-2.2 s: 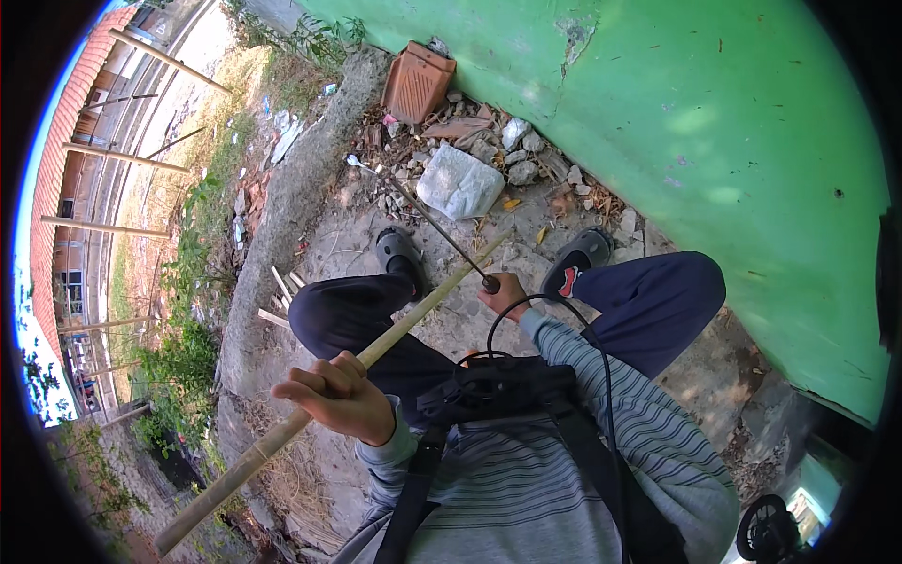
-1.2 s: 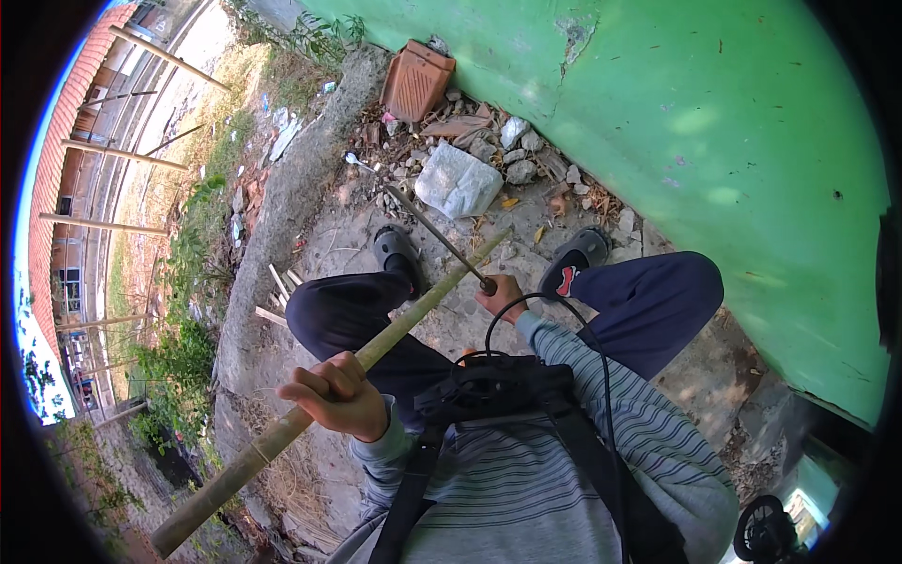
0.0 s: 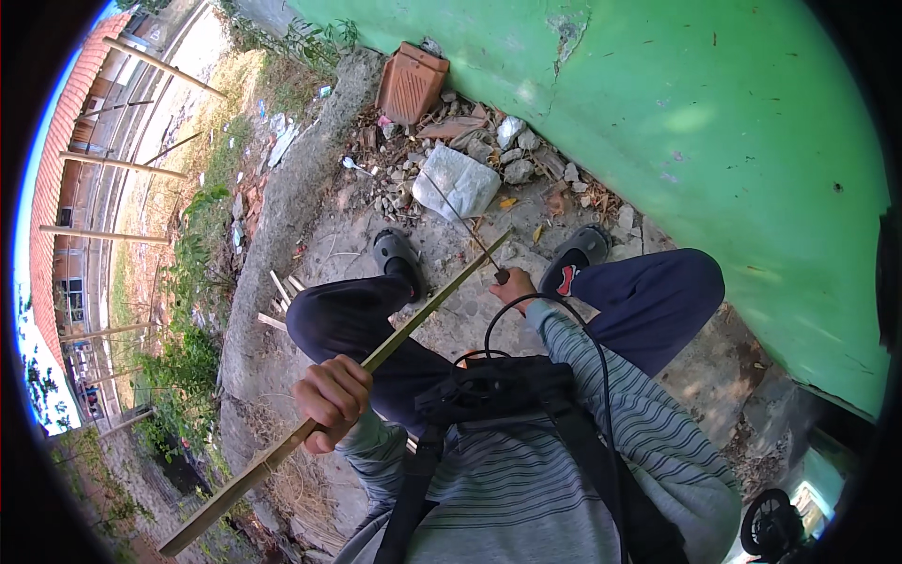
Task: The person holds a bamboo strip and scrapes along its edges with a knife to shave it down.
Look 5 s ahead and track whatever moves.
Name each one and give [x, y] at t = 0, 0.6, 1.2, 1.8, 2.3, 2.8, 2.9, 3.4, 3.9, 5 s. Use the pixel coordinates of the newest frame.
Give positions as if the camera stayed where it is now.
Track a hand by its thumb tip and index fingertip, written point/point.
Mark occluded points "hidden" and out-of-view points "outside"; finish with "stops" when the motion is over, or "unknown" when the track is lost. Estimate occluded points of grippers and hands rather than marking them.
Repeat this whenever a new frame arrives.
long split bamboo strip: [389, 345] [390, 347] [380, 343] [380, 346] [373, 351] [378, 357] [375, 361] [380, 362] [359, 363] [345, 390]
long knife with dark handle: [471, 233] [471, 230] [474, 229] [458, 244] [451, 241] [456, 241] [452, 240] [464, 235] stops
left hand: [319, 444]/[328, 421] [336, 434]/[335, 417] [299, 395]/[314, 368] [274, 436]/[319, 415] [273, 433]/[318, 415] [283, 441]/[323, 422] [281, 443]/[320, 424] [292, 443]/[328, 424] [227, 465]/[276, 447] [187, 511]/[232, 505]
right hand: [487, 290]/[498, 287] [486, 286]/[495, 288] [485, 286]/[493, 287] [481, 297]/[489, 296] [474, 302]/[482, 302] [480, 296]/[490, 294] [477, 295]/[488, 294] [482, 288]/[490, 286] [489, 283]/[499, 283] [492, 290]/[502, 287]

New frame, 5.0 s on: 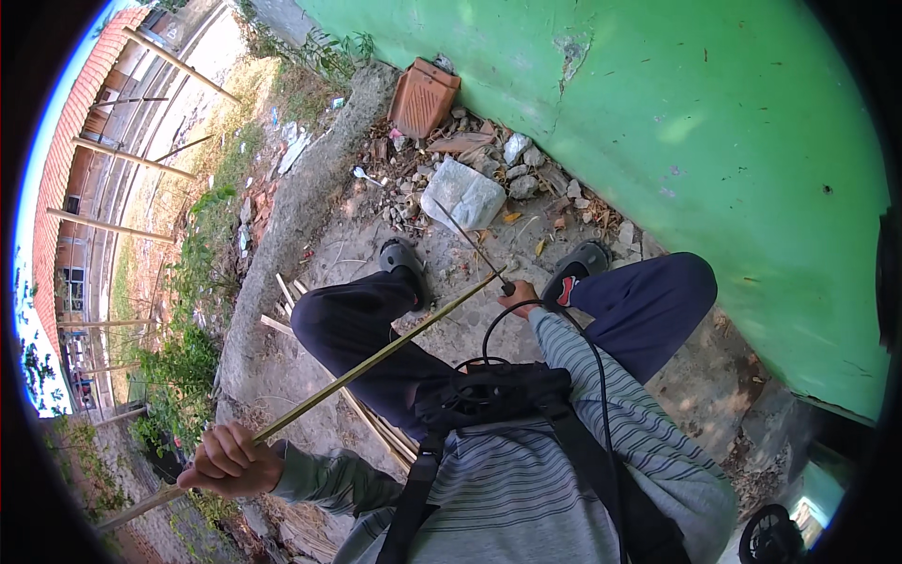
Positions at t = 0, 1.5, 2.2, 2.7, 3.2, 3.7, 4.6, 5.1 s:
long split bamboo strip: [352, 374] [364, 348] [371, 342] [385, 346] [384, 351] [382, 338] [397, 337] [387, 342]
long knife with dark handle: [476, 250] [488, 233] [443, 270] [459, 268] [455, 261] [453, 250] [437, 249] [434, 256]
left hand: [175, 479]/[223, 480] [261, 419]/[301, 407] [250, 395]/[311, 389] [264, 419]/[321, 398] [271, 427]/[328, 405] [289, 401]/[328, 389] [306, 387]/[358, 401] [300, 383]/[348, 400]
right hand: [498, 299]/[508, 296] [494, 286]/[498, 289] [476, 322]/[487, 317] [473, 320]/[483, 320] [476, 317]/[484, 317] [473, 310]/[483, 313] [461, 318]/[477, 327] [468, 326]/[480, 327]

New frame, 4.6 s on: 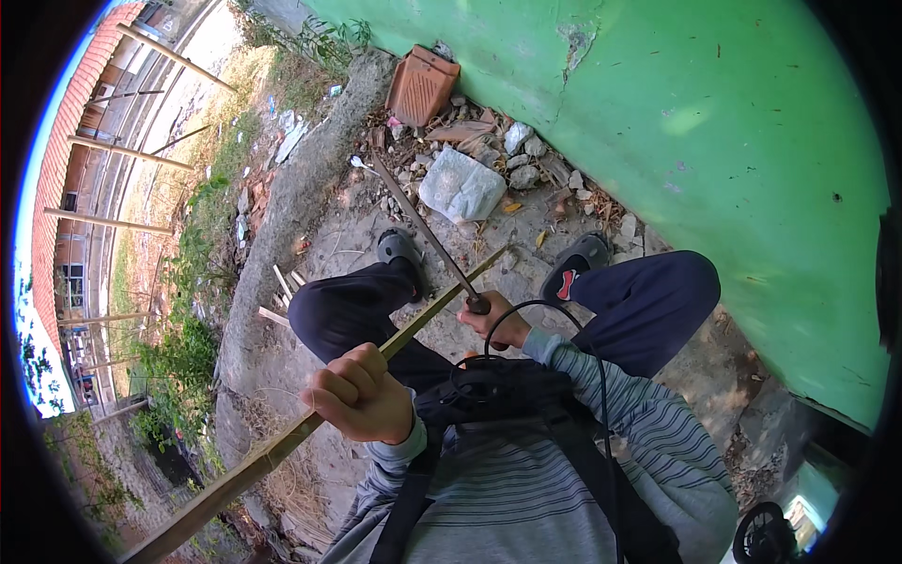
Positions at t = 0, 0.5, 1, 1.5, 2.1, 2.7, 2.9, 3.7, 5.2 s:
long knife with dark handle: [435, 245] [432, 252] [428, 267] [440, 266] [428, 277] [467, 254] [472, 247] [438, 251] [474, 246]
left hand: [300, 398]/[354, 410] [295, 392]/[344, 407] [298, 387]/[343, 404] [303, 394]/[347, 408] [305, 399]/[343, 413] [307, 394]/[339, 409] [312, 391]/[341, 406] [306, 390]/[339, 398] [308, 375]/[347, 394]
right hand: [459, 316]/[475, 324] [467, 323]/[479, 324] [468, 327]/[480, 325] [478, 329]/[489, 327] [477, 328]/[486, 323] [489, 302]/[498, 302] [494, 299]/[503, 298] [476, 323]/[486, 322] [490, 306]/[500, 305]

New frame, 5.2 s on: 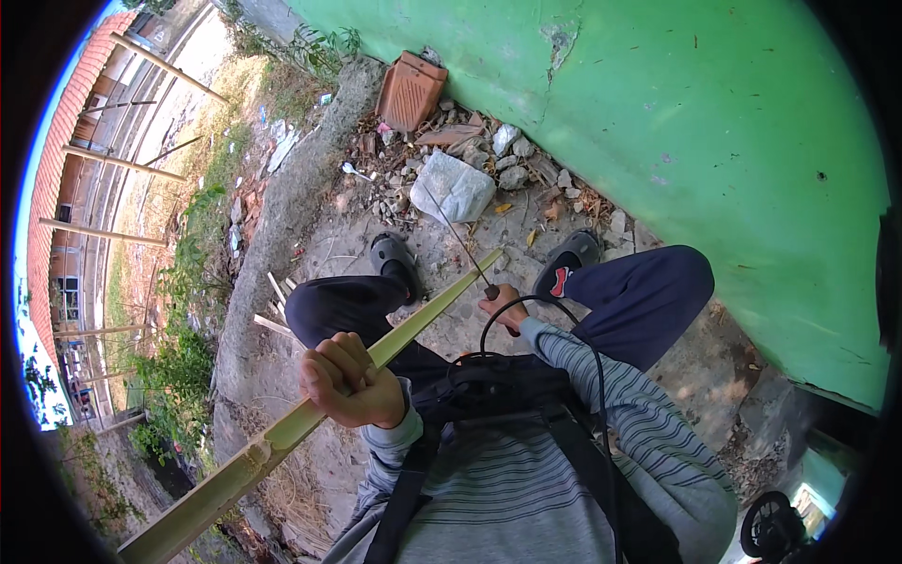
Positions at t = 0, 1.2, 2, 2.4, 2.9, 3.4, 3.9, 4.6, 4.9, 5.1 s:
long split bamboo strip: [386, 347] [378, 344] [380, 353] [384, 350] [390, 353] [375, 351] [373, 355] [364, 355] [361, 356] [354, 340]
long knife with dark handle: [462, 245] [405, 287] [417, 274] [419, 270] [432, 269] [436, 262] [438, 262] [466, 251] [461, 249] [462, 240]
left hand: [301, 366]/[340, 387] [293, 372]/[332, 387] [299, 365]/[335, 382] [304, 363]/[340, 384] [313, 372]/[345, 389] [295, 364]/[329, 383] [308, 371]/[341, 391] [302, 371]/[333, 390] [308, 383]/[328, 390] [289, 356]/[299, 351]
right hand: [481, 304]/[491, 303] [460, 341]/[473, 336] [462, 335]/[475, 330] [465, 329]/[479, 325] [466, 326]/[481, 322] [473, 313]/[483, 308] [476, 309]/[487, 306] [490, 299]/[500, 299] [482, 300]/[491, 301] [483, 298]/[490, 301]

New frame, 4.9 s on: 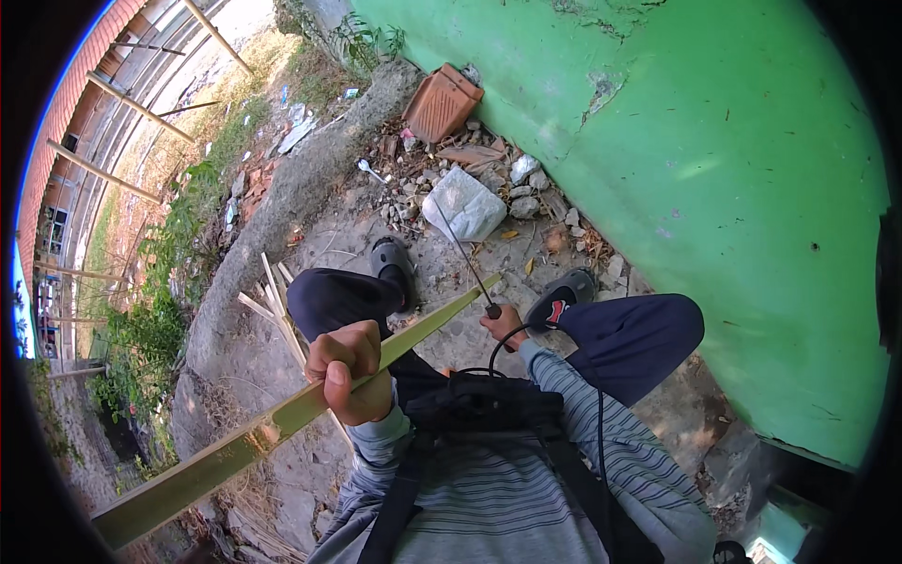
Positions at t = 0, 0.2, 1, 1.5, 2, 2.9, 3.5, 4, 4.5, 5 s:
long split bamboo strip: [395, 345] [391, 328] [418, 326] [417, 335] [415, 333] [425, 340] [422, 338] [433, 342] stops
long knife with dark handle: [469, 265] [473, 257] [447, 260] [465, 268] [474, 263] [449, 276] [455, 279] [458, 266] stops
left hand: [335, 364]/[348, 376] [319, 332]/[326, 330] [327, 361]/[355, 383] [333, 427]/[356, 383] [321, 436]/[351, 371] [384, 430]/[382, 403] [335, 388]/[357, 374] [349, 395]/[387, 390] stops
right hand: [481, 318]/[488, 321] [483, 316]/[489, 320] [465, 325]/[475, 329] [479, 327]/[489, 325] [475, 320]/[486, 329] [476, 341]/[486, 335] [477, 343]/[487, 341] [475, 341]/[485, 339] stops

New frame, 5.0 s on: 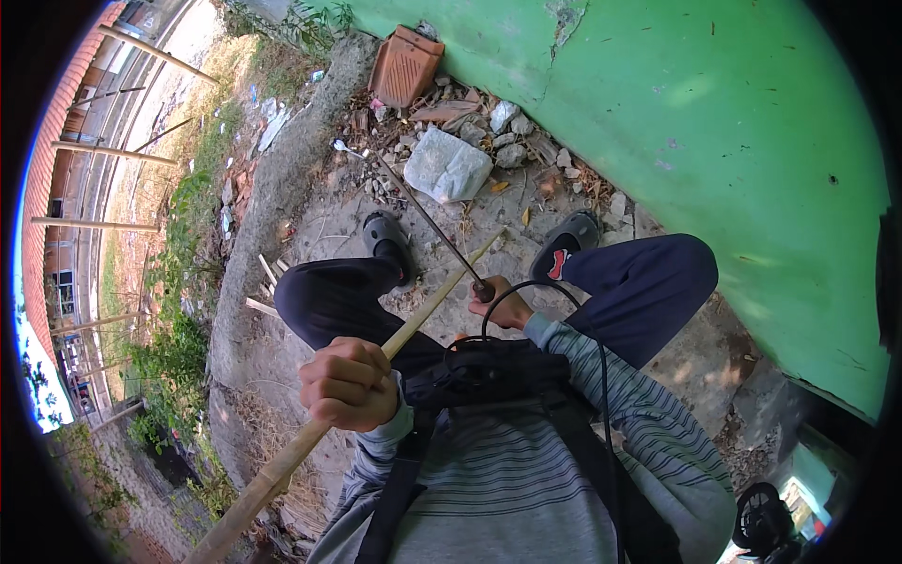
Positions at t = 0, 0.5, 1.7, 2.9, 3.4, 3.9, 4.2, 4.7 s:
long split bamboo strip: [396, 341] [382, 341] [380, 345] [392, 345] [395, 345] [393, 345] [398, 344] [376, 343]
long knife with dark handle: [440, 234] [450, 234] [430, 240] [421, 261] [424, 260] [434, 255] [460, 245] [476, 231]
left hand: [311, 409]/[364, 396] [287, 404]/[340, 400] [318, 405]/[349, 404] [311, 449]/[354, 416] [308, 446]/[353, 414] [310, 449]/[355, 413] [316, 451]/[357, 417] [296, 415]/[344, 397]
right hand: [471, 307]/[481, 304] [472, 298]/[482, 294] [468, 312]/[476, 307] [476, 329]/[489, 322] [474, 325]/[487, 319] [480, 315]/[494, 309] [484, 301]/[495, 299] [488, 285]/[495, 291]

